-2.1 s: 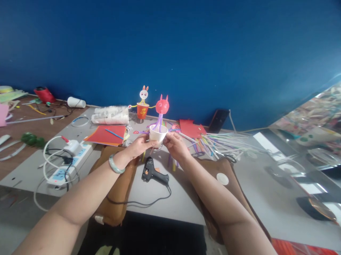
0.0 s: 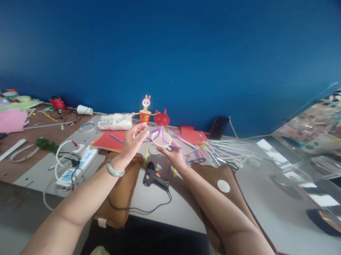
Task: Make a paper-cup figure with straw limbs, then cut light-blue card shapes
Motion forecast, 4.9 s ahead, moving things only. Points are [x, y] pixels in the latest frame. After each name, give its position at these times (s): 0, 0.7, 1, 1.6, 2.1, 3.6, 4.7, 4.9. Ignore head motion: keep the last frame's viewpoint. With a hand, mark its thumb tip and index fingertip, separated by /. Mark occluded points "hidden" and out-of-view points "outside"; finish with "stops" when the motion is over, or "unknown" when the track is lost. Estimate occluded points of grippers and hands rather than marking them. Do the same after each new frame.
white paper-cup figure with red head and purple straw limbs: [161, 137] [165, 138] [162, 138] [162, 137] [166, 141] [163, 137] [174, 132] [171, 133]
left hand: [149, 131]/[147, 125] [164, 131]/[164, 127] [163, 130]/[162, 125] [163, 130]/[162, 127] [166, 140]/[167, 135] [163, 129]/[162, 126] [165, 140]/[162, 129] [169, 145]/[170, 136]
right hand: [158, 146]/[160, 136] [158, 147]/[161, 135] [158, 147]/[160, 136] [158, 147]/[160, 137] [161, 146]/[165, 135] [158, 147]/[159, 139] [173, 135]/[168, 137] [170, 137]/[166, 139]

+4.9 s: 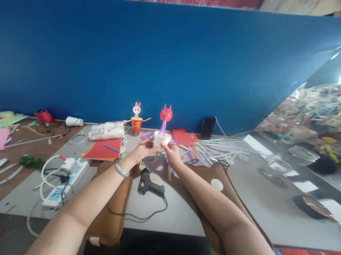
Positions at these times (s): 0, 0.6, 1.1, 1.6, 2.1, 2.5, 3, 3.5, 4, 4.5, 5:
white paper-cup figure with red head and purple straw limbs: [162, 137] [155, 135] [163, 147] [164, 148] [160, 147] [162, 147] [159, 146] [159, 145] [151, 136] [151, 136] [154, 138]
left hand: [161, 150]/[161, 141] [156, 143]/[157, 138] [161, 155]/[163, 144] [163, 155]/[166, 147] [163, 159]/[164, 150] [164, 157]/[165, 151] [163, 156]/[163, 151] [162, 154]/[162, 149] [155, 141]/[156, 138] [154, 140]/[155, 137] [157, 144]/[159, 139]
right hand: [161, 141]/[158, 144] [174, 136]/[172, 131] [168, 137]/[168, 135] [168, 137]/[168, 138] [164, 141]/[165, 140] [164, 141]/[166, 141] [165, 143]/[164, 142] [167, 138]/[164, 139] [166, 137]/[164, 137] [158, 145]/[160, 144] [153, 155]/[153, 156]

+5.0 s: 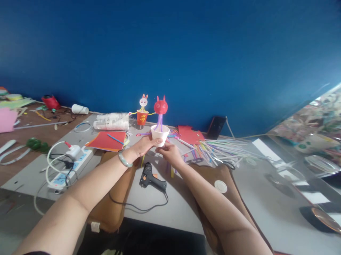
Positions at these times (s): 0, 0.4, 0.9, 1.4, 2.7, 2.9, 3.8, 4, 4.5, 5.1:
white paper-cup figure with red head and purple straw limbs: [160, 132] [161, 132] [159, 132] [157, 131] [159, 132] [159, 131] [167, 133] stops
left hand: [163, 139]/[165, 135] [164, 141]/[166, 138] [163, 139]/[164, 135] [160, 137]/[162, 134] [162, 139]/[164, 137] [163, 140]/[164, 136] [160, 136]/[159, 128] [155, 128]/[155, 126] [152, 125]/[153, 129] [158, 132]/[155, 126]
right hand: [158, 150]/[158, 151] [159, 152]/[157, 150] [158, 151]/[158, 151] [160, 142]/[164, 141] [175, 133]/[172, 138] [171, 135]/[175, 130] [162, 141]/[162, 140] stops

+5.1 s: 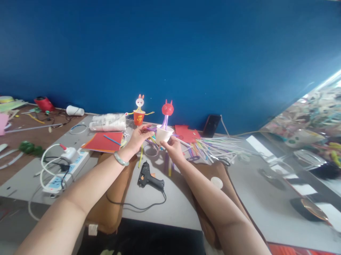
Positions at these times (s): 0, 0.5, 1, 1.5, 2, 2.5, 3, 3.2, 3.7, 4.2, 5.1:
white paper-cup figure with red head and purple straw limbs: [164, 132] [162, 134] [156, 132] [155, 131] [157, 133] [158, 133] [157, 132] [159, 137] [162, 145] stops
left hand: [154, 132]/[152, 126] [153, 130]/[152, 132] [159, 139]/[158, 131] [158, 139]/[158, 131] [159, 143]/[159, 134] [160, 144]/[160, 134] [160, 142]/[160, 133] [161, 147]/[162, 134] [159, 156]/[166, 142] [160, 157]/[166, 145] [160, 157]/[164, 145]
right hand: [160, 141]/[161, 139] [158, 142]/[159, 139] [156, 143]/[158, 139] [169, 134]/[165, 136] [170, 133]/[166, 137] [170, 133]/[167, 139] [173, 132]/[170, 132] [179, 127]/[177, 126] [179, 127]/[178, 129] [179, 127]/[178, 130] [179, 127]/[178, 133]

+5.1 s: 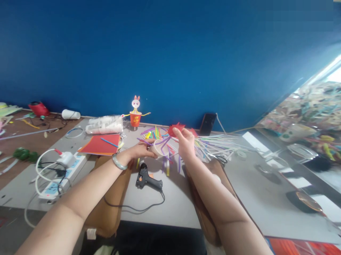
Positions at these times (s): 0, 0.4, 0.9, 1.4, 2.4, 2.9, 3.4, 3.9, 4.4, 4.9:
white paper-cup figure with red head and purple straw limbs: [159, 146] [159, 146] [156, 141] [156, 141] [154, 134] [154, 134] [153, 135] [152, 133] [147, 130] [141, 127]
left hand: [157, 157]/[161, 145] [157, 156]/[161, 144] [159, 149]/[160, 137] [158, 149]/[160, 138] [156, 143]/[155, 134] [156, 142]/[155, 133] [155, 142]/[154, 134] [155, 141]/[154, 133] [151, 137]/[147, 129] [147, 133]/[141, 125]
right hand: [174, 127]/[174, 133] [176, 126]/[174, 132] [182, 124]/[174, 127] [180, 124]/[174, 128] [178, 127]/[174, 129] [177, 128]/[174, 130] [176, 128]/[174, 131] [176, 129]/[173, 131] [180, 127]/[177, 129] [174, 130]/[172, 133]

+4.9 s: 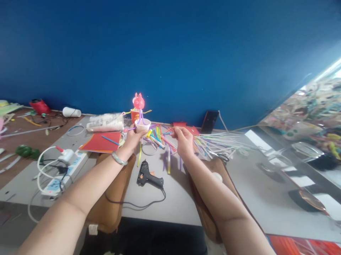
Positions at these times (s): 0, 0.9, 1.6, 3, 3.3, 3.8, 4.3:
white paper-cup figure with red head and purple straw limbs: [142, 125] [152, 130] [156, 127] [164, 116] [165, 117] [167, 116] [168, 117]
left hand: [148, 130]/[142, 122] [155, 139]/[152, 129] [154, 138]/[151, 127] [156, 146]/[156, 140] stops
right hand: [176, 127]/[173, 130] [155, 142]/[157, 130] [157, 130]/[159, 132] [165, 119]/[165, 115] [166, 120]/[167, 116] [170, 116]/[168, 118] [167, 117]/[168, 114]

